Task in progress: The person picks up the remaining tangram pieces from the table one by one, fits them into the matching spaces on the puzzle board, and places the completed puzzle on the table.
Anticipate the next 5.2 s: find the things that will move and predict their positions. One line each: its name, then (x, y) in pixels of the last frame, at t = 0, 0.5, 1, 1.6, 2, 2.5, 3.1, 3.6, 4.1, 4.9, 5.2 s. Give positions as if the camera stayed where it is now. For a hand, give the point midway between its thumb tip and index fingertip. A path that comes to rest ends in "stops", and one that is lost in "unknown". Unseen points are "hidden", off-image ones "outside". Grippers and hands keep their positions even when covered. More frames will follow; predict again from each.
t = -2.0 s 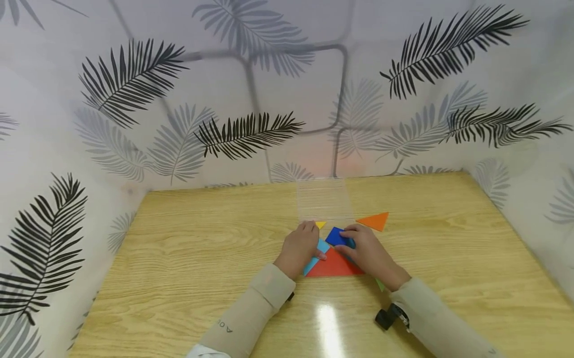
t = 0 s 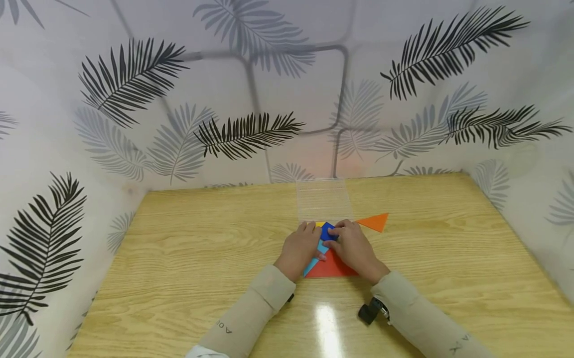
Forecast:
right hand: (324, 232) (323, 232) (324, 231) (324, 232) (325, 233) (327, 233) (329, 232) (333, 230) (336, 232) (363, 257) (372, 266)

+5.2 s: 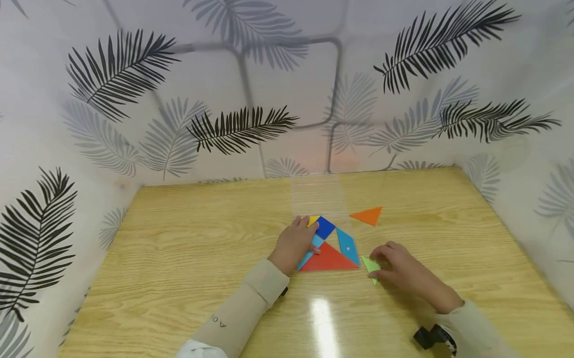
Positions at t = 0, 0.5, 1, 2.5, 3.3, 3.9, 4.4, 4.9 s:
small green triangle tangram piece: (372, 267) (371, 269) (375, 273) (356, 242) (336, 240) stops
right hand: (365, 260) (364, 264) (366, 264) (352, 237) (334, 227) (330, 225) (330, 227) (331, 230)

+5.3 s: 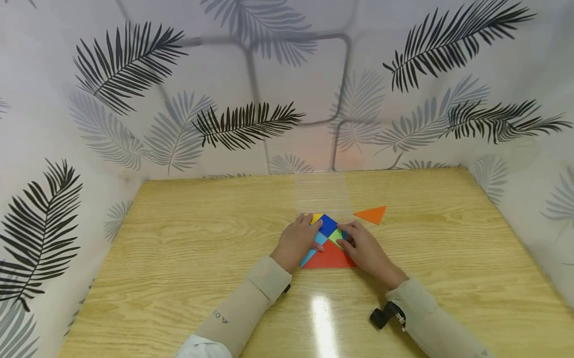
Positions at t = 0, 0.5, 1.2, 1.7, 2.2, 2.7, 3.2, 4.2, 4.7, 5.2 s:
orange triangle tangram piece: (373, 215) (373, 215) (373, 215) (373, 215) (364, 214) (362, 213) (367, 211) (367, 221) (363, 222) (355, 224)
right hand: (334, 229) (334, 231) (335, 236) (348, 226) (360, 215) (366, 215) (372, 219) (366, 218) (361, 218) (354, 221)

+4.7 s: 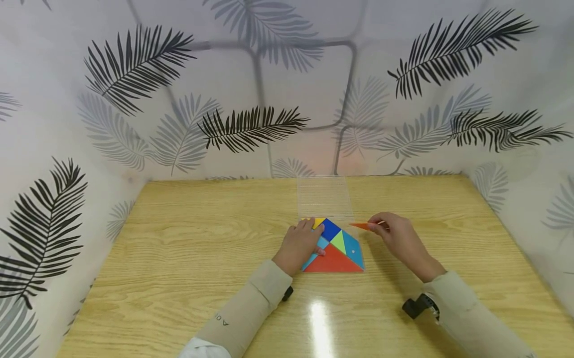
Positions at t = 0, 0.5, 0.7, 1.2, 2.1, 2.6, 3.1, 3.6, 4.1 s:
orange triangle tangram piece: (365, 226) (357, 228) (360, 222) (362, 218) (349, 221) (345, 223) (343, 223) stops
right hand: (363, 222) (357, 225) (361, 221) (363, 211) (347, 210) (342, 213) (340, 218) stops

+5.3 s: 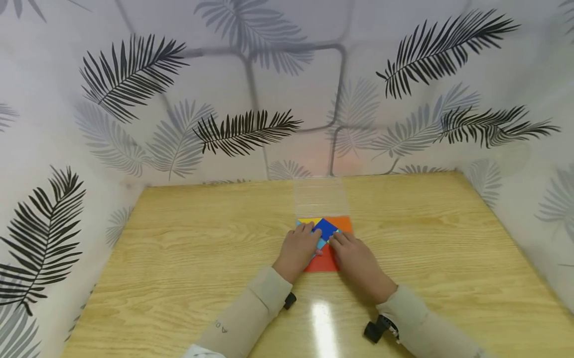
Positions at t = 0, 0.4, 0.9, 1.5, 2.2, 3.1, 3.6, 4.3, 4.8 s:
left hand: (320, 238) (325, 243) (328, 250) (329, 252) (328, 251) (328, 250) (325, 250) (315, 260) (309, 262)
right hand: (331, 239) (328, 242) (326, 245) (328, 245) (329, 246) (327, 245) (328, 246) (337, 255) (338, 259)

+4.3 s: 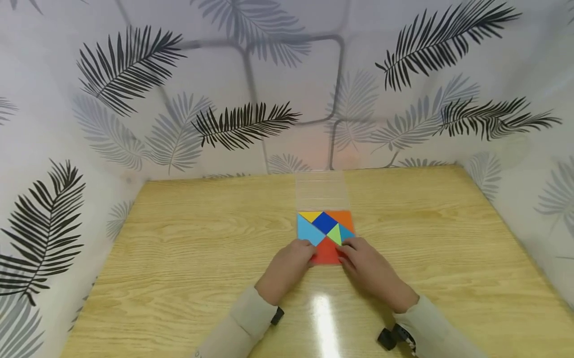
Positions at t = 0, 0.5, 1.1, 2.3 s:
dark blue square tangram piece: (325, 223) (325, 222) (323, 215) (320, 197)
small green triangle tangram piece: (335, 234) (336, 234) (334, 227) (330, 207)
orange triangle tangram piece: (343, 218) (343, 218) (342, 211) (338, 193)
clear plastic tangram case with fitted pieces: (326, 236) (326, 235) (325, 228) (322, 207)
left hand: (314, 253) (308, 255) (309, 247) (309, 223)
right hand: (336, 248) (336, 252) (337, 245) (333, 225)

